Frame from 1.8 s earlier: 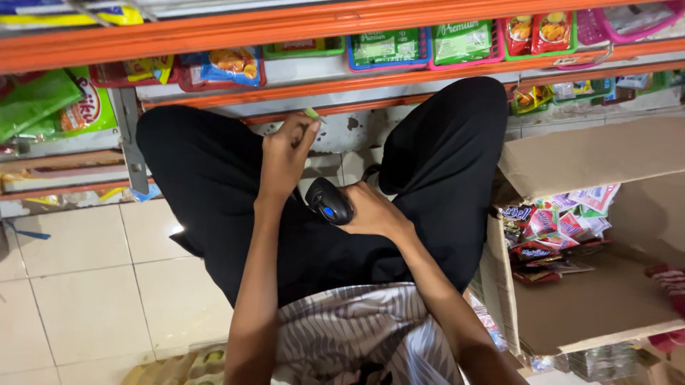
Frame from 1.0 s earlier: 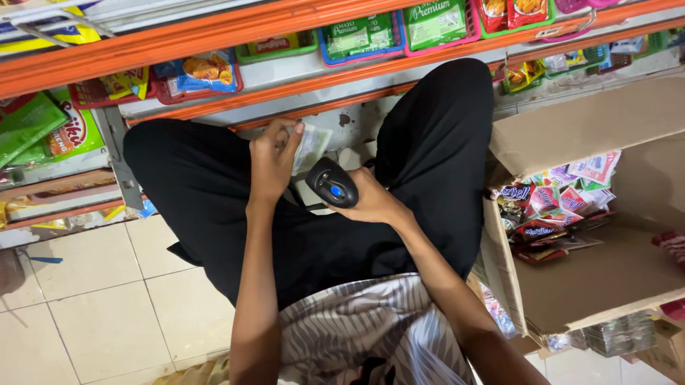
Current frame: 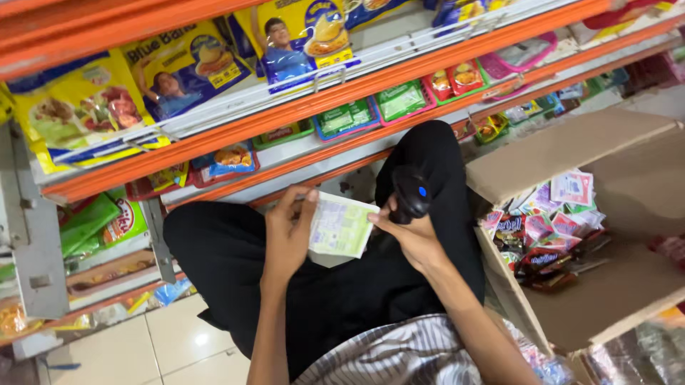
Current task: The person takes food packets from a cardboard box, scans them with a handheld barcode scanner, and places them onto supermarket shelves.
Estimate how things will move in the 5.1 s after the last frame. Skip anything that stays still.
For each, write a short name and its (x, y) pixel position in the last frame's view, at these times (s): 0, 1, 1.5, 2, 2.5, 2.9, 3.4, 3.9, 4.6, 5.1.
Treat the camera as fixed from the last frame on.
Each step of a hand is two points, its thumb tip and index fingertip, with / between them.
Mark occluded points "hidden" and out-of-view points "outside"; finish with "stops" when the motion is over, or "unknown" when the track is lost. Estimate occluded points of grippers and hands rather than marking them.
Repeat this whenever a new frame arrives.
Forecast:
black handheld barcode scanner: (410, 194) hidden hidden outside outside outside outside (645, 258) (598, 269) (608, 267)
red and green Nutrijell packet: hidden hidden hidden hidden hidden hidden hidden (541, 234) (489, 257) (512, 256)

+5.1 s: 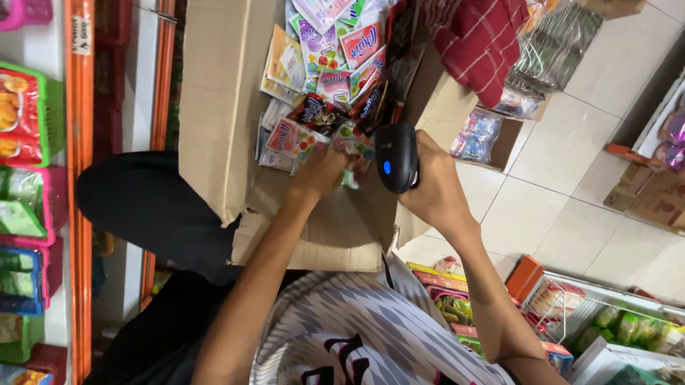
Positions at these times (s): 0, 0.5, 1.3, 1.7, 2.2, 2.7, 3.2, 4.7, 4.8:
black handheld barcode scanner: (396, 157) (342, 220) outside outside outside (156, 347) (175, 338) (170, 351) (162, 348)
red and green Nutrijell packet: (351, 153) (291, 253) (153, 306) (186, 332) (172, 349) (146, 278) (137, 263) (231, 233) (234, 230)
left hand: (336, 174)/(353, 165) (266, 262)/(247, 282) outside outside outside outside outside (194, 343)/(191, 317) (165, 367)/(177, 333)
right hand: (400, 180)/(402, 159) (327, 259)/(334, 237) outside outside outside (146, 359)/(145, 350) (161, 352)/(166, 345) outside/(176, 370) (150, 377)/(171, 364)

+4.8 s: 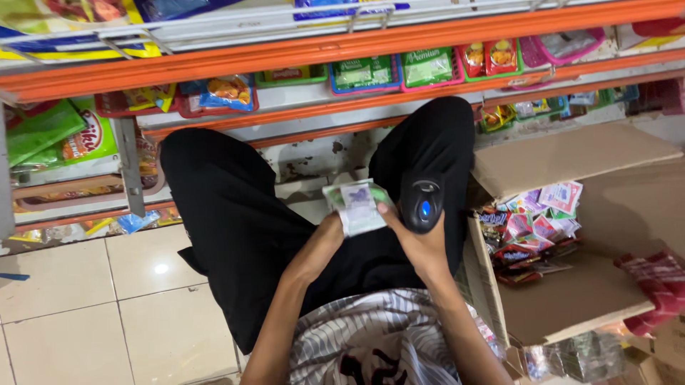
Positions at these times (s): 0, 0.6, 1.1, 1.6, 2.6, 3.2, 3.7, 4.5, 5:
black handheld barcode scanner: (422, 203) (383, 214) (439, 182) (431, 194) (416, 185) (368, 178) (390, 210) (452, 183) (365, 176)
red and green Nutrijell packet: (359, 206) (317, 158) (317, 158) (317, 140) (339, 178) (313, 205) (305, 183) (331, 185) (287, 208)
left hand: (350, 214)/(368, 208) (345, 230)/(339, 199) (318, 156)/(319, 154) (334, 148)/(328, 151) (331, 181)/(334, 187) (270, 221)/(267, 193) (333, 208)/(287, 165) (333, 196)/(301, 137) (266, 170)/(269, 162)
right hand: (380, 207)/(397, 215) (355, 222)/(360, 220) (403, 195)/(408, 192) (404, 201)/(405, 194) (394, 193)/(394, 179) (332, 209)/(352, 198) (377, 230)/(388, 236) (421, 198)/(430, 209) (334, 192)/(338, 193)

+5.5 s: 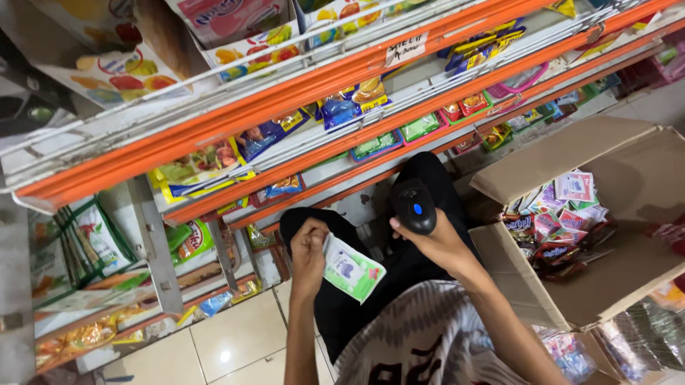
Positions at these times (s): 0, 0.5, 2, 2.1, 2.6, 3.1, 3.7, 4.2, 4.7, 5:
black handheld barcode scanner: (413, 206) (424, 207) (564, 141) (661, 91) hidden hidden hidden outside (457, 183) (568, 79)
red and green Nutrijell packet: (351, 268) (316, 252) (482, 151) (542, 94) hidden hidden hidden outside (368, 148) (477, 11)
left hand: (318, 233)/(324, 243) (320, 229)/(324, 232) (551, 73)/(513, 62) outside unknown
right hand: (393, 226)/(397, 229) (406, 226)/(408, 225) (475, 169)/(504, 152) (545, 137)/(572, 108) unknown

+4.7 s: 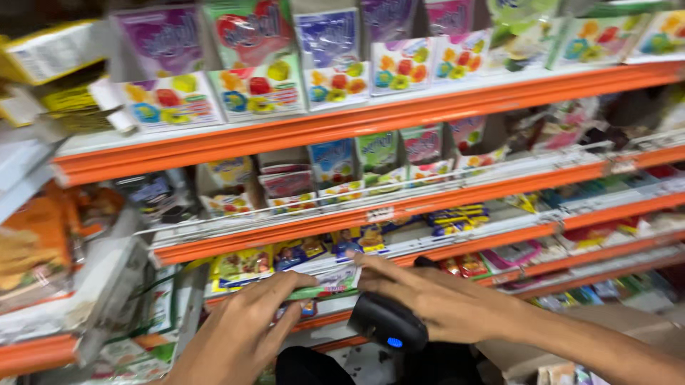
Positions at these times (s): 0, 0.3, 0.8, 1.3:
black handheld barcode scanner: (387, 322) (463, 264) (487, 260) (377, 209)
red and green Nutrijell packet: (324, 286) (375, 229) (453, 176) outside
left hand: (305, 315)/(313, 282) (367, 248)/(372, 223) (447, 188)/(455, 165) outside
right hand: (394, 332)/(363, 293) (465, 288)/(441, 231) (488, 281)/(472, 236) (387, 218)/(363, 164)

